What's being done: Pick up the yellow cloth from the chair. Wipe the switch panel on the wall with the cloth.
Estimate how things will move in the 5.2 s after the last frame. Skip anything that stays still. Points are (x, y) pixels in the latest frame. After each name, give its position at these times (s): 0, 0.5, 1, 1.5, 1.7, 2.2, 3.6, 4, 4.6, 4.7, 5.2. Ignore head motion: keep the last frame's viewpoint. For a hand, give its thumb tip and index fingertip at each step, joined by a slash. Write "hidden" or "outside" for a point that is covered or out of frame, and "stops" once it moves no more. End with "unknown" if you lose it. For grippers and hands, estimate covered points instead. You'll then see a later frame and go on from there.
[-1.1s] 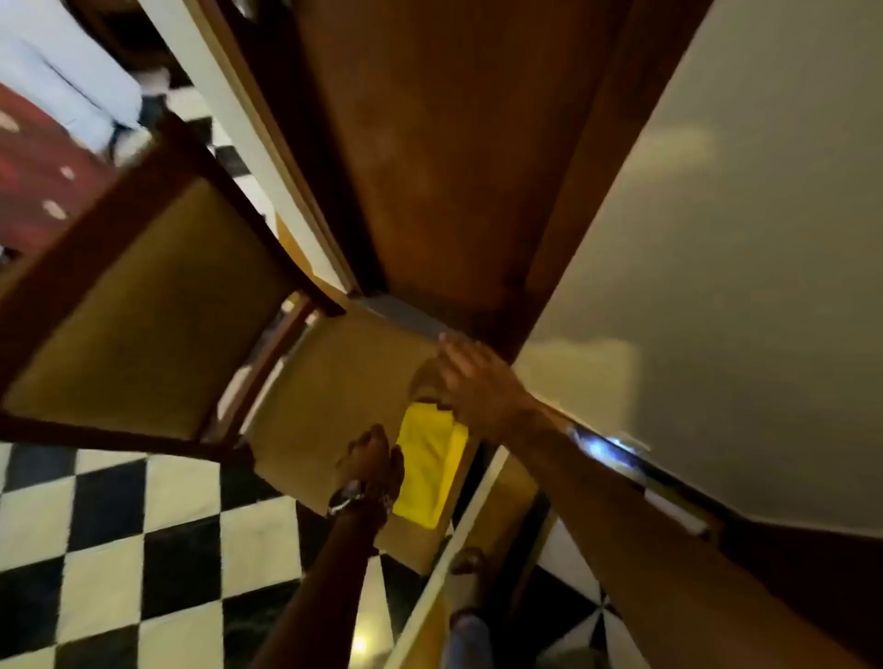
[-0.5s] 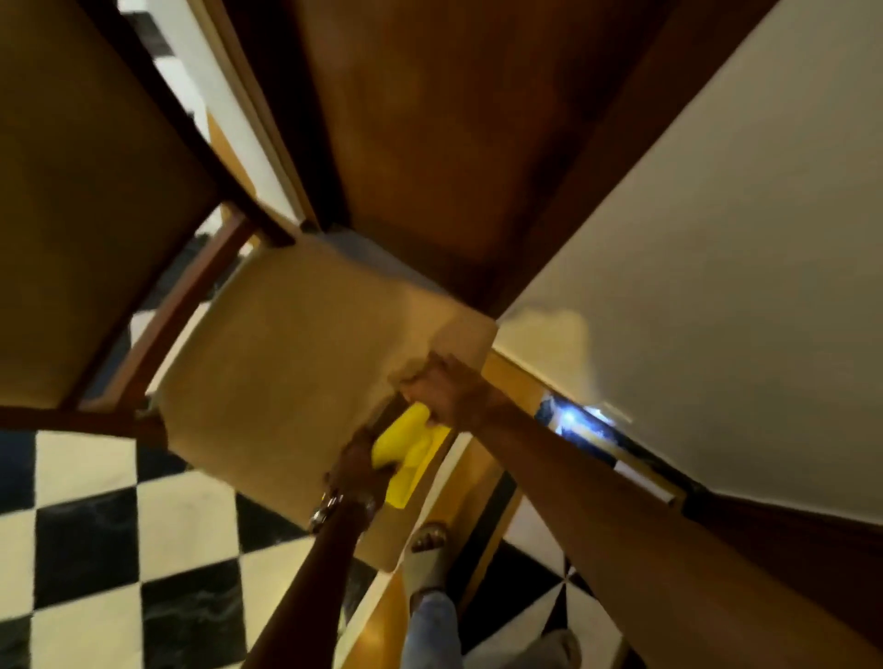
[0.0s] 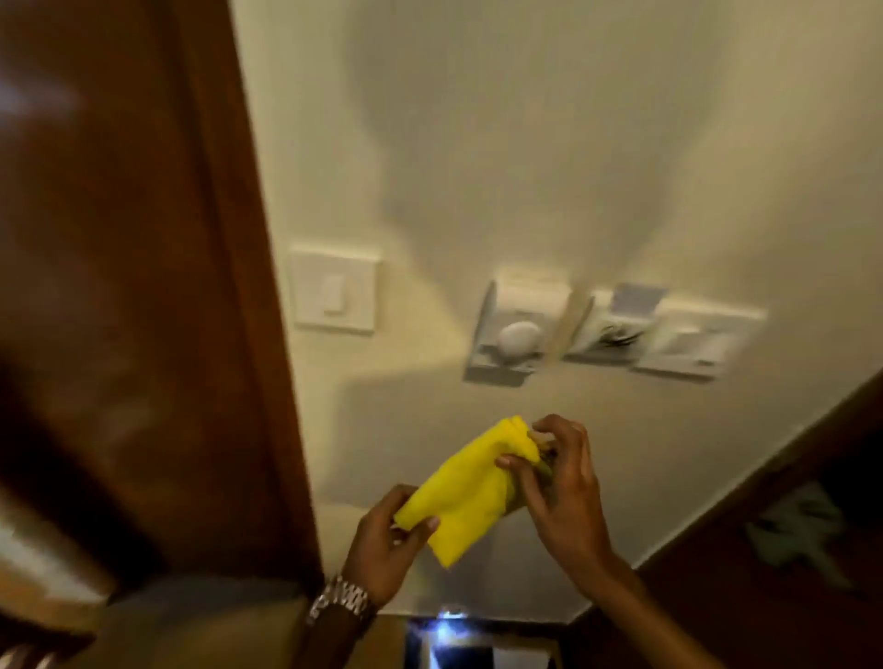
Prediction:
yellow cloth: (469, 490) (622, 388) (642, 356) (607, 385) (613, 369) (628, 361) (615, 386) (602, 360) (606, 381) (604, 370) (579, 363)
left hand: (432, 528)/(426, 517) (784, 157)/(743, 135) outside outside outside outside outside outside outside outside outside
right hand: (508, 457)/(531, 426) (637, 382)/(641, 344) (598, 365)/(635, 329) (590, 387)/(619, 353) (604, 367)/(643, 338) (621, 355)/(661, 326) (592, 393)/(624, 355) (578, 365)/(618, 325) (589, 387)/(612, 347) (604, 362)/(639, 325) (604, 346)/(644, 353)

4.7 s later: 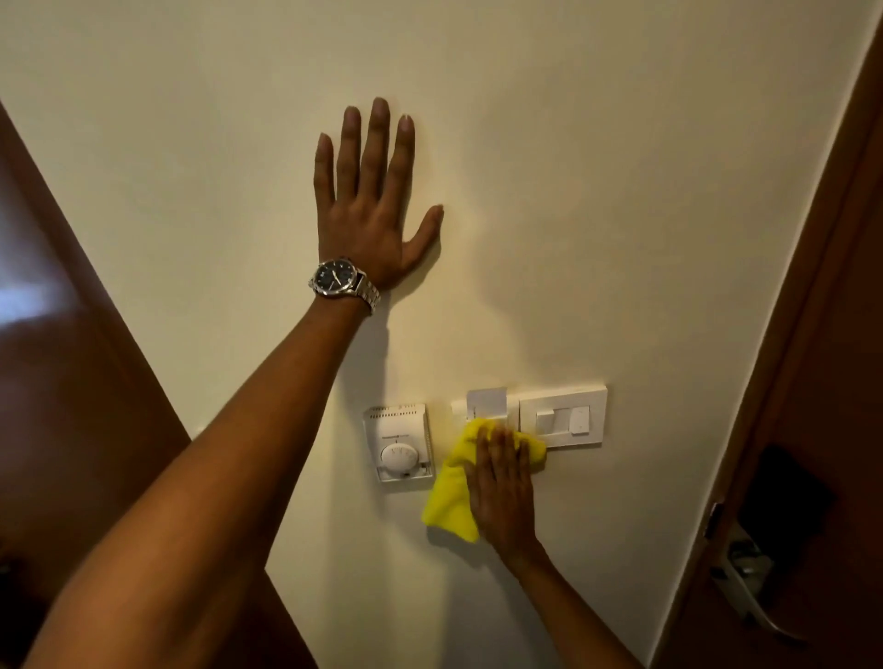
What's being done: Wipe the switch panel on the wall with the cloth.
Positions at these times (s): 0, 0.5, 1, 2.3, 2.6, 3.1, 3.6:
yellow cloth: (466, 472) (446, 470) (482, 473) (465, 451) (469, 472) (472, 466) (476, 480)
left hand: (432, 195)/(390, 118) (433, 194)/(391, 116) (433, 195)/(391, 118) (432, 193)/(389, 118) (433, 195)/(391, 118) (434, 198)/(394, 119) (429, 279)/(399, 210)
right hand: (474, 462)/(492, 423) (465, 450)/(512, 442) (473, 474)/(473, 439) (469, 443)/(498, 410) (481, 455)/(523, 431) (480, 447)/(518, 424) (502, 453)/(526, 426)

